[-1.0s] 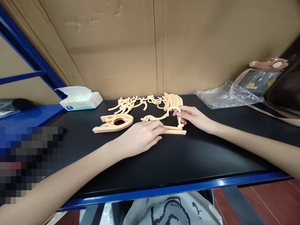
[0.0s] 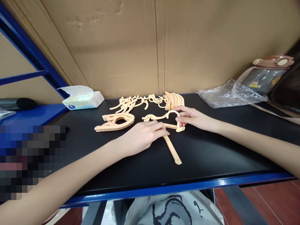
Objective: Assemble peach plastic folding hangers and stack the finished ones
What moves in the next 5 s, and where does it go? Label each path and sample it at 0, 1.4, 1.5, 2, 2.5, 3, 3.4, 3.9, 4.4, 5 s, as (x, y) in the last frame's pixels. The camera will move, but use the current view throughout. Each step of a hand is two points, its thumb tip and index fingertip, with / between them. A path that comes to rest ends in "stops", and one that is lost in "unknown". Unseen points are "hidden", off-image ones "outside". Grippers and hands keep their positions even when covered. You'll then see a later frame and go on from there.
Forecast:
peach plastic hanger arm: (168, 141) (157, 137) (157, 137) (157, 138) (155, 137) (151, 135) (154, 135) stops
left hand: (156, 134)/(168, 135) (160, 140)/(157, 141) (160, 140)/(159, 140) (159, 141)/(163, 139) (168, 140)/(167, 136) (165, 137)/(166, 133) (166, 140)/(171, 132) (167, 140)/(175, 126) (168, 140)/(173, 130) (162, 137)/(175, 130)

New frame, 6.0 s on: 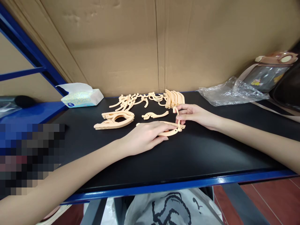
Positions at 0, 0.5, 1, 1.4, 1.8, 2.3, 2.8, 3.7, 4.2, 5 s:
right hand: (177, 118)/(175, 115) (176, 119)/(175, 115) (176, 119)/(174, 116) (176, 119)/(174, 115) (176, 118)/(175, 115) (177, 118)/(176, 115) (176, 118)/(177, 115) (176, 119)/(176, 113) (175, 121)/(175, 123) (178, 128)/(174, 125)

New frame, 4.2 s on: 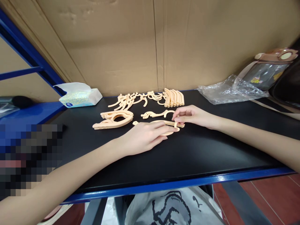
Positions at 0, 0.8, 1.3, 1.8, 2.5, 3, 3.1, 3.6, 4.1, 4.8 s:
peach plastic hanger hook: (175, 117) (175, 117) (175, 117) (176, 117) (179, 116) (181, 115) stops
left hand: (166, 137)/(177, 132) (165, 137)/(177, 132) (164, 136)/(177, 133) (165, 137)/(177, 131) (165, 137)/(175, 127) (164, 135)/(173, 128) (164, 134)/(174, 124) (165, 135)/(177, 125) (169, 138)/(174, 131) (168, 135)/(177, 126)
right hand: (174, 120)/(174, 122) (177, 127)/(173, 124) (179, 133)/(173, 127) (180, 135)/(173, 127) (178, 133)/(175, 128) stops

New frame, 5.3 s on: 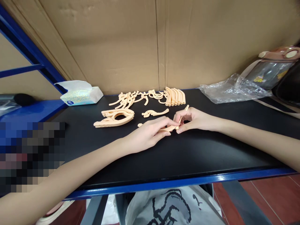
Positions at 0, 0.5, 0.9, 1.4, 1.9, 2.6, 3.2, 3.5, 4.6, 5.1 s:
left hand: (169, 134)/(179, 127) (167, 133)/(177, 122) (167, 134)/(180, 125) (167, 134)/(180, 126) (166, 133)/(179, 124) (166, 130)/(171, 120) (169, 131)/(171, 126) (168, 130)/(172, 127) (170, 131)/(171, 136) (168, 130)/(168, 136)
right hand: (177, 133)/(177, 129) (178, 126)/(179, 127) (177, 127)/(177, 125) (178, 128)/(177, 125) (177, 129)/(178, 125) (175, 128)/(174, 125) (177, 123)/(175, 120) (178, 123)/(176, 121) (180, 130)/(179, 127) (178, 126)/(176, 124)

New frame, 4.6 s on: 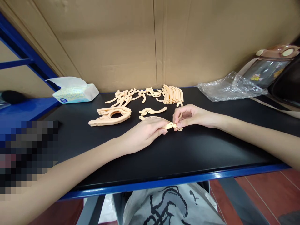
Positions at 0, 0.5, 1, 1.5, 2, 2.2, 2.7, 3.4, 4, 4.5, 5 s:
peach plastic hanger hook: (180, 113) (180, 114) (179, 113) (179, 114) (177, 112) (172, 111) (151, 106) (154, 105) (155, 106) (150, 105) (151, 105)
peach plastic hanger arm: (155, 126) (154, 124) (153, 124) (151, 124) (148, 127) (146, 128) (137, 131) (135, 132) (133, 135) stops
peach plastic hanger arm: (166, 122) (166, 122) (166, 122) (166, 122) (166, 122) (166, 122) (166, 121) (167, 116) (169, 116) (173, 118) (175, 119)
left hand: (167, 129)/(169, 135) (166, 128)/(166, 134) (165, 129)/(166, 134) (164, 131)/(167, 133) (164, 129)/(161, 129) (163, 128)/(157, 131) (157, 119)/(156, 117) (158, 121)/(162, 119) (161, 123)/(160, 126) (161, 119)/(159, 120) (161, 119)/(161, 120)
right hand: (178, 128)/(177, 125) (176, 124)/(174, 122) (175, 127)/(174, 124) (174, 128)/(175, 125) (171, 121)/(173, 122) (172, 122)/(168, 119) (171, 125)/(166, 121) (173, 120)/(171, 118) (177, 113)/(169, 113) (178, 111)/(170, 110) (175, 116)/(172, 114)

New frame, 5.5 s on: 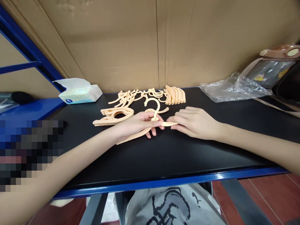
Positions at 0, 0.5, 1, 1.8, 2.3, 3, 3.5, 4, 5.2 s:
peach plastic hanger hook: (156, 107) (156, 108) (159, 109) (164, 112) (165, 112) (165, 112) stops
peach plastic hanger arm: (136, 135) (137, 135) (138, 136) (141, 137) stops
left hand: (164, 122)/(164, 125) (161, 115)/(164, 123) (163, 121)/(168, 123) (167, 125)/(166, 132) (165, 123)/(168, 131) (166, 124)/(171, 130) (166, 127)/(169, 134) (167, 127)/(169, 130) (168, 126)/(168, 133)

